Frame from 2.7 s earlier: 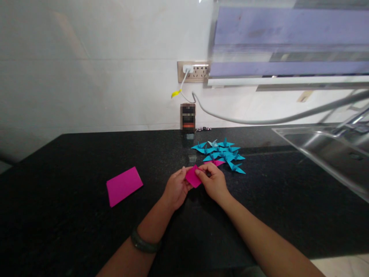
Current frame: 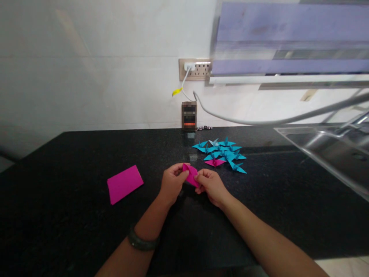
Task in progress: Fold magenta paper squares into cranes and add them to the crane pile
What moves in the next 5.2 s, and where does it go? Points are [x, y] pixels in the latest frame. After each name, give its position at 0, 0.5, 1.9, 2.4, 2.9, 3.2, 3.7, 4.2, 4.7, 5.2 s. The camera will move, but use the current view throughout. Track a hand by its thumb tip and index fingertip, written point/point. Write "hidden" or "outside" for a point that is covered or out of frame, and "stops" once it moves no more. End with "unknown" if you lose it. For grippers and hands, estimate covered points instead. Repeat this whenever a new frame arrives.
partly folded magenta paper: [191, 175] [189, 178] [187, 181] [188, 179] [190, 179] [188, 180] [193, 174] [198, 182] [196, 179] [193, 177]
left hand: [191, 171]/[190, 165] [183, 163]/[189, 167] [183, 164]/[189, 169] [195, 171]/[191, 170] [191, 168]/[193, 170] [186, 165]/[190, 167] [194, 175]/[194, 167] [200, 179]/[199, 179] [197, 175]/[198, 179] [196, 171]/[198, 174]
right hand: [194, 176]/[196, 179] [192, 180]/[196, 182] [189, 184]/[193, 187] [191, 182]/[196, 184] [192, 181]/[196, 183] [192, 182]/[196, 184] [200, 176]/[201, 179] [202, 171]/[197, 167] [200, 174]/[198, 175] [195, 174]/[196, 172]

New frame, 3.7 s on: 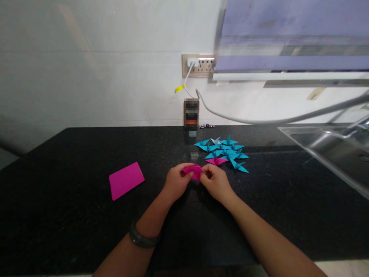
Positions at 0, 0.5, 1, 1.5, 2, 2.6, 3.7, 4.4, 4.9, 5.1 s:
partly folded magenta paper: [194, 172] [199, 180] [197, 177] [195, 175] [196, 176] [193, 175] [198, 173] stops
left hand: [195, 173]/[195, 165] [201, 178]/[200, 177] [198, 173]/[199, 177] [197, 169]/[199, 172] [198, 169]/[200, 174] [194, 169]/[195, 175] [198, 175]/[195, 176] stops
right hand: [201, 175]/[202, 177] [203, 169]/[198, 165] [201, 172]/[199, 174] [197, 172]/[197, 170] [199, 172]/[197, 171] [194, 174]/[199, 183] [203, 171]/[198, 167] [207, 166]/[202, 165] [199, 167]/[200, 169] [198, 169]/[201, 171]

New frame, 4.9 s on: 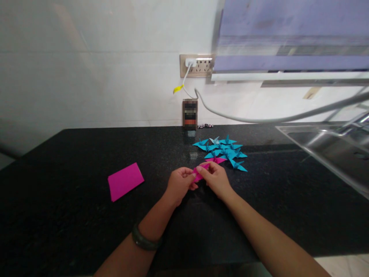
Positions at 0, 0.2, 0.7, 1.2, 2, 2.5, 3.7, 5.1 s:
partly folded magenta paper: [199, 173] [200, 173] [200, 172] [201, 172] [195, 180] [197, 173] [195, 169] [197, 168]
left hand: [197, 174]/[195, 174] [199, 175]/[197, 176] [198, 174]/[197, 174] [198, 174]/[197, 175] [194, 171]/[192, 168] [185, 160]/[191, 166] [200, 173]/[202, 170] [196, 175]/[200, 176]
right hand: [198, 167]/[200, 168] [197, 169]/[200, 171] [201, 164]/[201, 168] [217, 154]/[210, 171] [193, 179]/[197, 177] [195, 174]/[199, 181] [200, 170]/[196, 166] [203, 167]/[200, 165]

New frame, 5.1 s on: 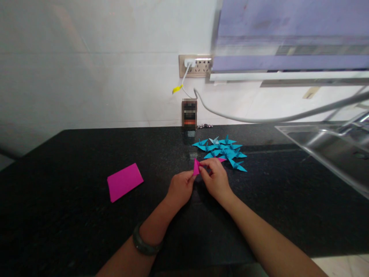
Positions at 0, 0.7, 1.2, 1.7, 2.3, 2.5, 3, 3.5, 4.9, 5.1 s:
left hand: [195, 176]/[200, 176] [194, 176]/[199, 175] [198, 173]/[198, 170] [198, 173]/[199, 170] [199, 171]/[202, 173] [203, 176]/[204, 172] [199, 174]/[201, 169] [197, 174]/[201, 167] [199, 170]/[201, 172] [197, 169]/[200, 172]
right hand: [202, 168]/[199, 166] [201, 169]/[200, 170] [199, 172]/[197, 170] [200, 170]/[199, 172] [200, 172]/[198, 170] [198, 172]/[197, 171] [198, 183]/[192, 175] [196, 173]/[204, 165] [197, 176]/[195, 172] [197, 179]/[193, 172]

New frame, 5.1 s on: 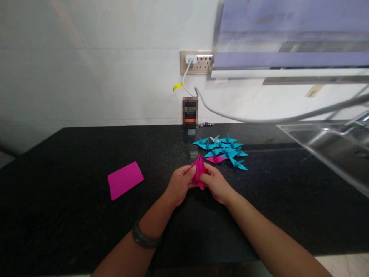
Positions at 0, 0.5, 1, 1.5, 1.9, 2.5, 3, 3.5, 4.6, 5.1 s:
partly folded magenta paper: [199, 171] [197, 171] [200, 174] [199, 176] [201, 177] [191, 163] [195, 166] [193, 169] [195, 172] [197, 171]
left hand: [198, 167]/[201, 170] [196, 167]/[200, 168] [201, 169]/[203, 171] [201, 173]/[202, 174] [201, 175]/[203, 178] [194, 167]/[194, 166] [195, 168]/[195, 165] [198, 171]/[192, 167] [199, 178]/[201, 171] [198, 177]/[201, 166]
right hand: [197, 177]/[194, 170] [195, 183]/[193, 162] [196, 171]/[192, 167] [202, 166]/[199, 168] [204, 164]/[199, 166] [194, 175]/[195, 168] [198, 171]/[196, 170] [198, 170]/[197, 170] [203, 166]/[197, 166] [202, 163]/[200, 163]

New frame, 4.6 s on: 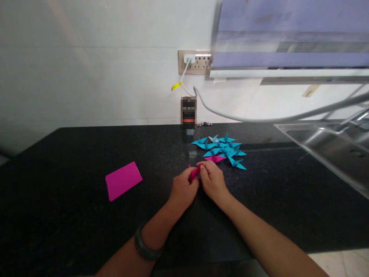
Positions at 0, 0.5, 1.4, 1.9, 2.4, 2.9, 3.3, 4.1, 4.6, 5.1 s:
left hand: [199, 178]/[200, 171] [197, 177]/[200, 166] [199, 179]/[201, 178] [196, 178]/[198, 173] [195, 173]/[191, 163] [195, 168]/[193, 164] [194, 167]/[194, 165] [194, 169]/[194, 165] [197, 170]/[197, 168] [192, 167]/[191, 168]
right hand: [202, 166]/[196, 166] [201, 163]/[199, 164] [199, 166]/[199, 170] [195, 174]/[197, 173] [195, 171]/[196, 174] [196, 168]/[195, 169] [198, 165]/[199, 169] [198, 169]/[198, 170] [198, 170]/[192, 166] [197, 172]/[194, 168]

